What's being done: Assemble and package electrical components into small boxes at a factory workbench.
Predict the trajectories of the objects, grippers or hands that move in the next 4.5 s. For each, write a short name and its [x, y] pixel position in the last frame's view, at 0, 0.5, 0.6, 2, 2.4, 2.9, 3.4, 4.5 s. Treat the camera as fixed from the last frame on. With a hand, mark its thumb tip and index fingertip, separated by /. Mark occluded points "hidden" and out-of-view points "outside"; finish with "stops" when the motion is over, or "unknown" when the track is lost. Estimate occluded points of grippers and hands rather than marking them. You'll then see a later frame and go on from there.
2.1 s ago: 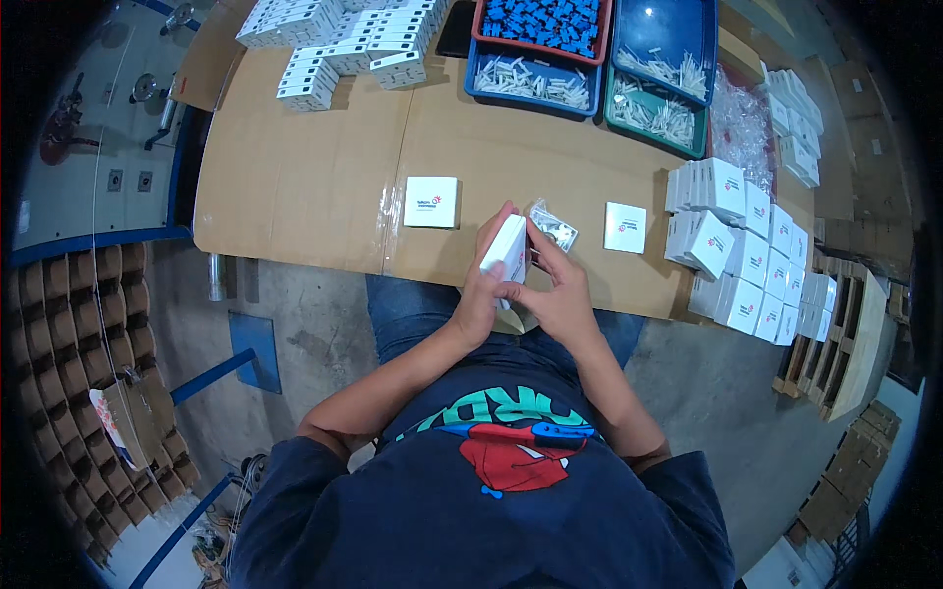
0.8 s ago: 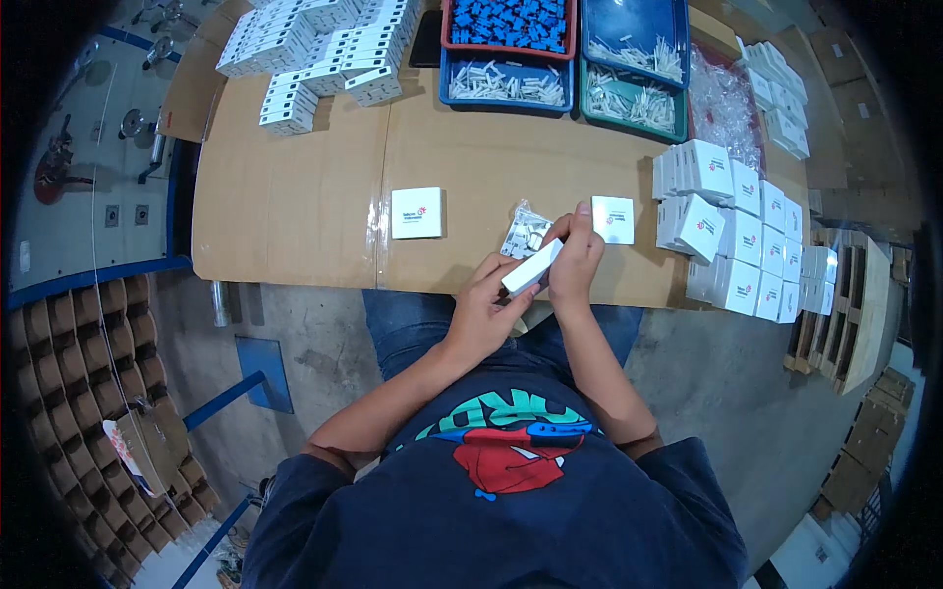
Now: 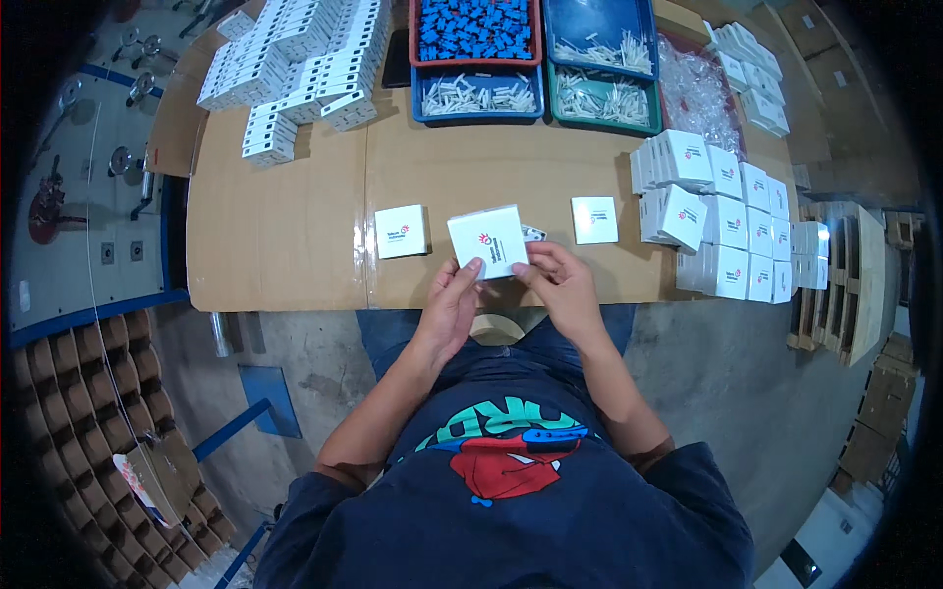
white square plastic box with logo: [488, 241] [523, 277] [528, 281] [691, 223] [694, 218] [695, 210] stops
white plastic box base: [402, 233] [402, 233] [402, 233] [402, 233] [402, 233] [402, 233] [402, 233] [465, 297]
white box lid with logo: [399, 231] [399, 231] [399, 231] [399, 231] [399, 231] [399, 231] [399, 231] [473, 299]
left hand: [473, 262]/[479, 249] [498, 288]/[504, 260] [502, 288]/[507, 262] [664, 243]/[655, 221] [679, 242]/[661, 205] [662, 253]/[647, 210] [387, 259]/[374, 246] [467, 297]/[474, 275]
right hand: [517, 274]/[520, 248] [535, 292]/[533, 264] [537, 298]/[534, 269] [689, 249]/[683, 248] [695, 244]/[687, 240] [695, 253]/[689, 249] [525, 232]/[526, 222] [477, 328]/[466, 272]

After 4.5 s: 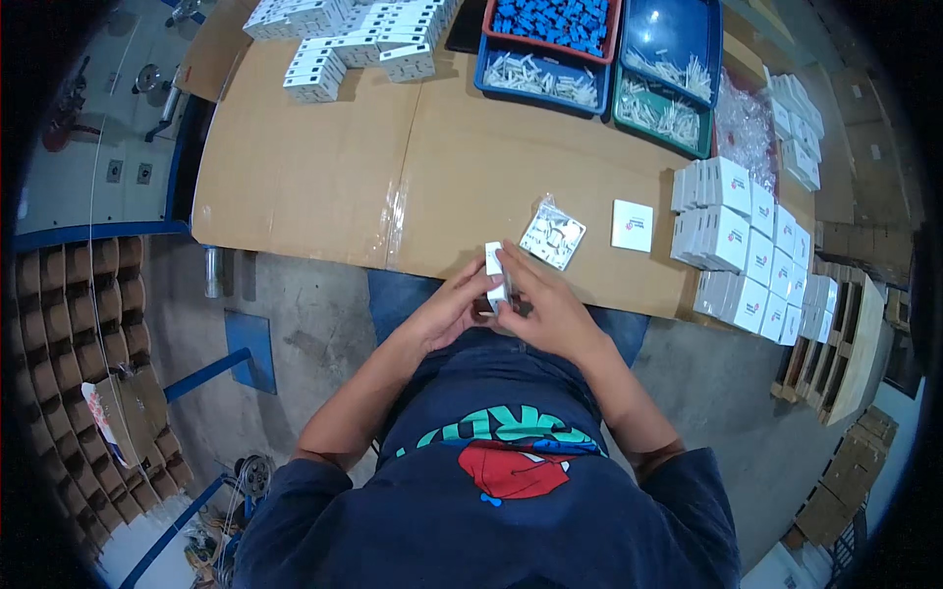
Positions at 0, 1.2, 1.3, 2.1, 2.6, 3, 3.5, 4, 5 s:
white plastic box base: [494, 275] [500, 337] [500, 337] [493, 334] [489, 332] [500, 344] [503, 351] [503, 354] [479, 341]
white box lid with logo: [502, 278] [508, 339] [507, 339] [502, 336] [502, 339] [509, 345] [512, 353] [513, 354] [534, 340]
left hand: [497, 275]/[504, 255] [501, 350]/[514, 305] [500, 349]/[514, 308] [493, 361]/[507, 313] [500, 340]/[495, 302] [508, 360]/[508, 299] [507, 368]/[507, 307] [509, 376]/[511, 323] [480, 333]/[496, 296]
right hand: [503, 309]/[503, 249] [512, 356]/[506, 311] [512, 354]/[503, 310] [508, 359]/[506, 320] [509, 369]/[505, 334] [508, 373]/[513, 306] [514, 378]/[512, 310] [515, 382]/[507, 314] [542, 343]/[543, 316]

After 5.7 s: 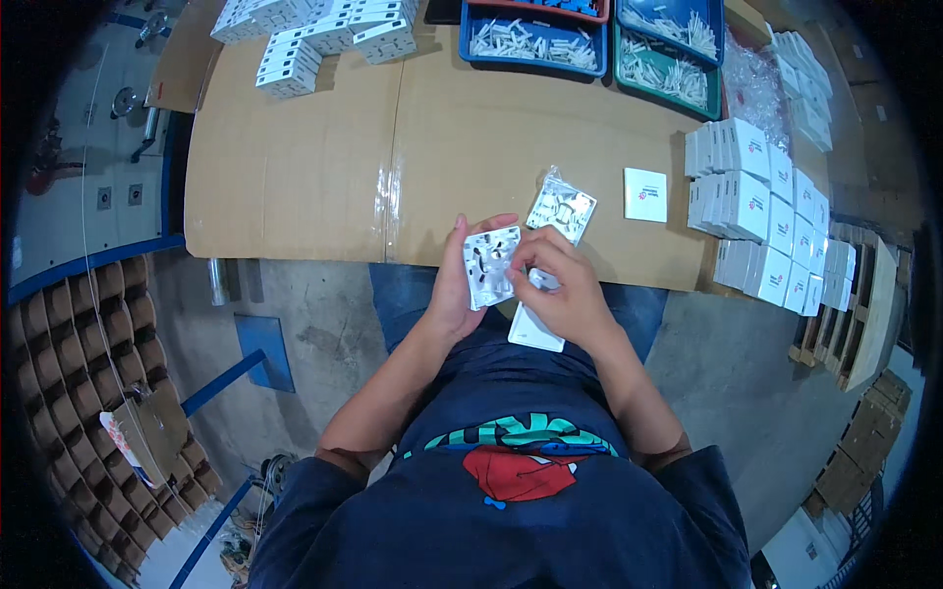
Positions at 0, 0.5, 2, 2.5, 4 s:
white plastic box base: [492, 267] [484, 253] [468, 194] stops
white box lid with logo: [536, 324] [564, 327] [541, 195] [442, 185] [408, 183]
small clear plastic parts bag: [539, 278] [541, 281] [568, 139] [589, 149] [562, 54]
small blue connector: [513, 302] [511, 272] hidden hidden hidden
left hand: [458, 215]/[516, 217] [456, 208]/[498, 211] [528, 204]/[517, 176] [423, 179]/[432, 180] [391, 178]/[399, 184]
right hand: [513, 277]/[521, 268] [514, 295]/[512, 256] [564, 139]/[572, 119] [604, 137]/[596, 136] [551, 55]/[555, 51]

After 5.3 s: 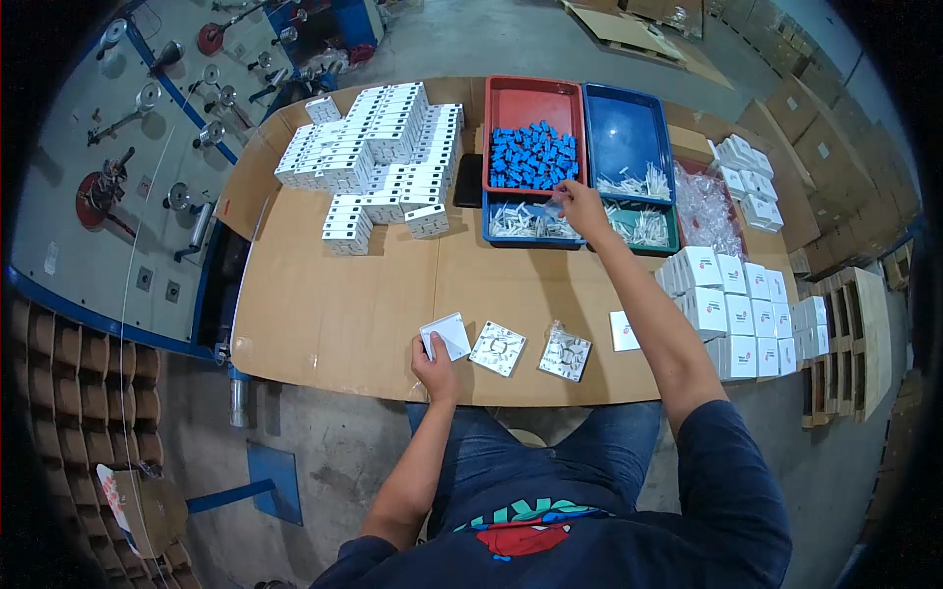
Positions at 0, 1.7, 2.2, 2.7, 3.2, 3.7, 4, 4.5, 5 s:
small clear plastic parts bag: [558, 339] [568, 328] [593, 314] [597, 316] [603, 275] [558, 208] [551, 200] [563, 197] hidden
right hand: [557, 198]/[556, 195] [563, 324]/[566, 317] [608, 305]/[598, 298] [604, 307]/[599, 303] [595, 255]/[602, 259] [562, 214]/[558, 202] [557, 201]/[557, 194] [574, 194]/[575, 188] [719, 181]/[729, 175]

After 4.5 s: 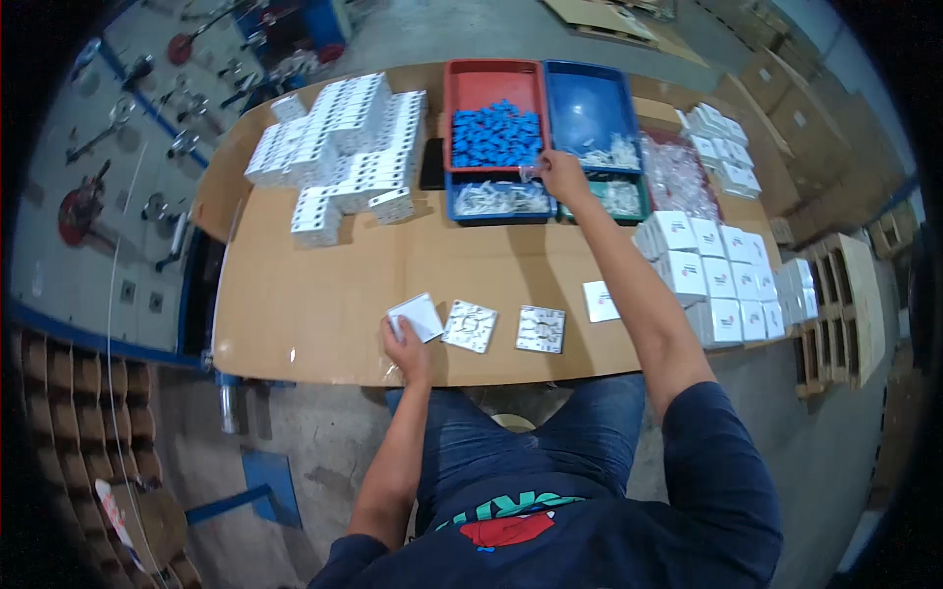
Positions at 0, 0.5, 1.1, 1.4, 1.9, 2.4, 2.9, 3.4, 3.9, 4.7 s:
white plastic box base: [470, 325] [470, 325] [470, 325] [475, 323] [478, 333] [498, 376] [494, 371] [496, 373] [502, 372] [547, 391]
white box lid with logo: [415, 318] [407, 314] [538, 355] [564, 349] [580, 346] [528, 356] [514, 371] [519, 367] [513, 373] [552, 394]
left hand: [399, 317]/[398, 315] [389, 316]/[387, 311] [508, 350]/[494, 335] [489, 351]/[450, 317] [458, 355]/[443, 314] [514, 403]/[476, 330] [491, 381]/[490, 326] [489, 391]/[487, 327] [501, 400]/[486, 328] [559, 410]/[554, 360]
right hand: [542, 169]/[543, 163] [691, 148]/[702, 143] [550, 340]/[529, 333] [597, 332]/[558, 317] [611, 322]/[567, 321] [554, 349]/[543, 362] [528, 379]/[538, 344] [518, 403]/[525, 345] [511, 413]/[511, 360] [587, 334]/[558, 366]

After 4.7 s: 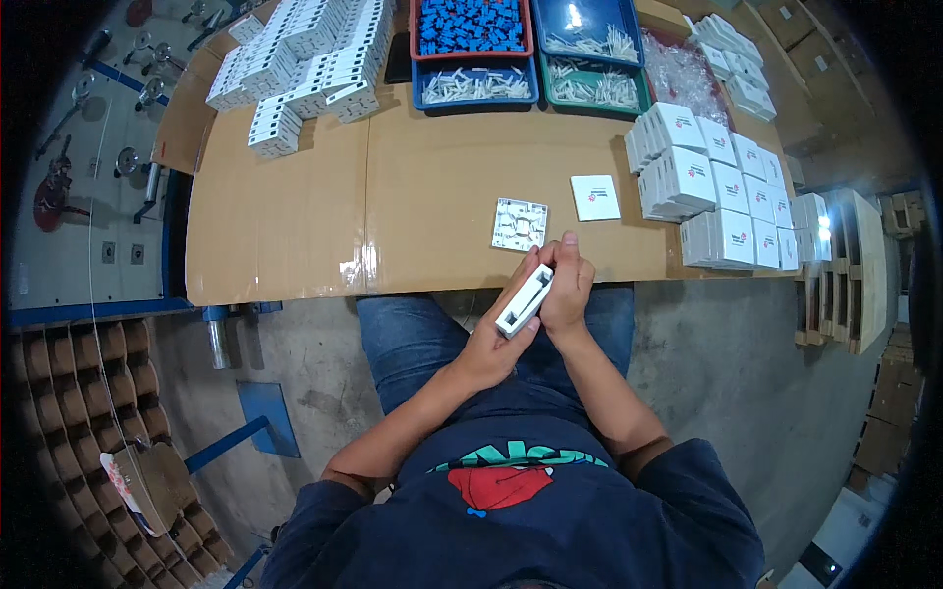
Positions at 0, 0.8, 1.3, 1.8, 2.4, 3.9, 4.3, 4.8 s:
white plastic box base: [522, 300] [542, 293] [529, 277] [520, 257] [519, 285] [528, 351] [531, 368] [544, 382]
white box lid with logo: [529, 305] [547, 298] [532, 286] [520, 254] [518, 297] [519, 358] [525, 375] [538, 391]
left hand: [538, 324]/[532, 264] [536, 323]/[524, 283] [531, 301]/[525, 274] [517, 272]/[517, 253] [526, 302]/[523, 273] [522, 378]/[537, 336] [518, 386]/[541, 354] [530, 390]/[546, 358]
right hand: [571, 234]/[538, 272] [612, 229]/[561, 269] [570, 232]/[544, 248] [559, 245]/[551, 250] [531, 302]/[532, 279] [534, 376]/[528, 343] [532, 384]/[534, 357] [550, 369]/[547, 346]

